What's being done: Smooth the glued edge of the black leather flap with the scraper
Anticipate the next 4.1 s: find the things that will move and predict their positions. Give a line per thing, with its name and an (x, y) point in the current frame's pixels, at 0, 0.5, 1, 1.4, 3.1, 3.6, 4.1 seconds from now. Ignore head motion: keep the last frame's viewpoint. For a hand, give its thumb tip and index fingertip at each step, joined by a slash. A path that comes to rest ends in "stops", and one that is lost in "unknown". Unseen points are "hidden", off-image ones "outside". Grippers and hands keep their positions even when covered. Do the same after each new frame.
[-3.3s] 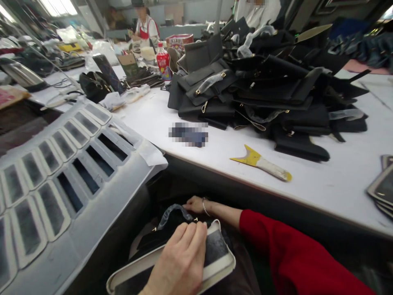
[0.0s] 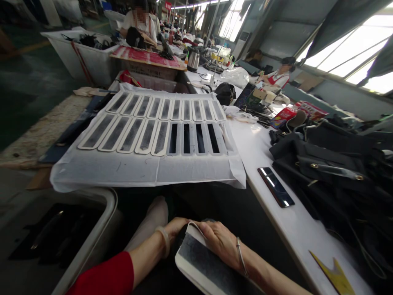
black leather handbag with white-edged panel: (212, 264) (208, 264) (214, 264) (232, 273) (242, 275) (242, 269) (220, 263)
right hand: (199, 222)/(195, 243) (197, 226)/(186, 227) (210, 235)/(198, 216) (241, 258)/(224, 239) unknown

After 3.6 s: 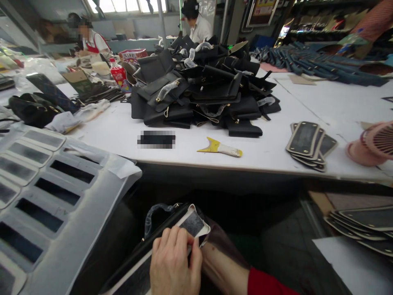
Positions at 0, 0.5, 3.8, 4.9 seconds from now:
black leather handbag with white-edged panel: (157, 254) (152, 269) hidden (165, 252)

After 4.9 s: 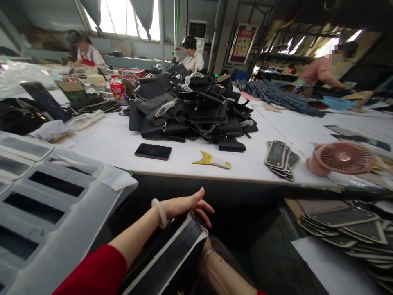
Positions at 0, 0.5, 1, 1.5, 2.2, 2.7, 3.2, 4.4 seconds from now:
black leather handbag with white-edged panel: (169, 258) (170, 248) (186, 223) (176, 249) (177, 248) (179, 246) (178, 245) (161, 263)
yellow forked scraper: (212, 161) (212, 161) (212, 161) (214, 164) (218, 248) (214, 249) (209, 251) (230, 248)
left hand: (204, 189)/(212, 217) (211, 201)/(207, 241) (209, 220)/(211, 234) (206, 228)/(211, 231) (201, 238)/(212, 218) (200, 236)/(212, 215) (196, 233)/(212, 211) (186, 214)/(194, 213)

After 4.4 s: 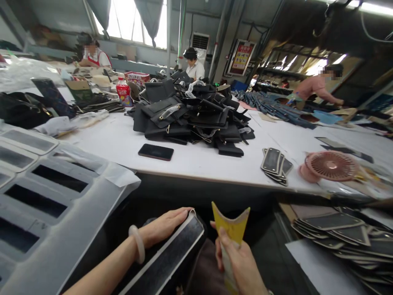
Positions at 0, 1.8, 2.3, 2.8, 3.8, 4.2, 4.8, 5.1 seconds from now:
black leather handbag with white-edged panel: (165, 257) (177, 244) (175, 249) (176, 247) (179, 244) (178, 246) (174, 255) (166, 264)
yellow forked scraper: (230, 243) (183, 205) (188, 208) (205, 207) (202, 203) (204, 206) (202, 219) (205, 226)
left hand: (190, 211)/(196, 212) (192, 212)/(200, 217) (192, 213)/(194, 228) unknown
right hand: (214, 231)/(209, 251) (180, 207)/(179, 208) (188, 209)/(191, 215) (200, 208)/(208, 210) (183, 203)/(193, 201) (184, 202)/(196, 205) (185, 207)/(198, 214) (187, 211)/(200, 219)

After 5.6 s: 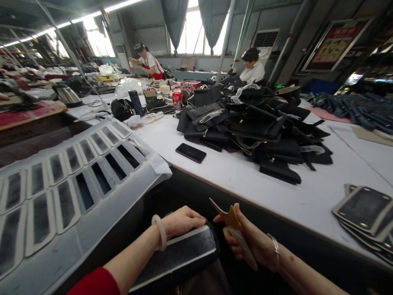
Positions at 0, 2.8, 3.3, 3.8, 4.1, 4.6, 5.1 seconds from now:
black leather handbag with white-edged panel: (172, 257) hidden hidden (137, 270) (139, 270) (143, 271) (142, 279)
yellow forked scraper: (235, 227) (123, 239) (120, 242) (122, 245) (125, 244) (131, 242) (134, 256)
right hand: (233, 205)/(216, 227) (97, 266)/(120, 244) (91, 277)/(116, 249) (94, 272)/(116, 253) (97, 270)/(119, 249) (101, 266)/(123, 251) (106, 268)/(129, 259)

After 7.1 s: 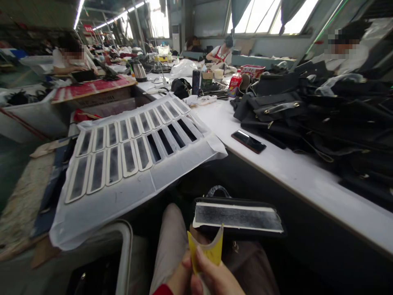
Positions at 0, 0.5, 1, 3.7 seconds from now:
yellow forked scraper: (207, 261) (203, 236) (204, 227) (339, 190)
right hand: (202, 247)/(185, 263) (199, 225)/(182, 243) (197, 220)/(180, 241) (280, 205)/(263, 202)

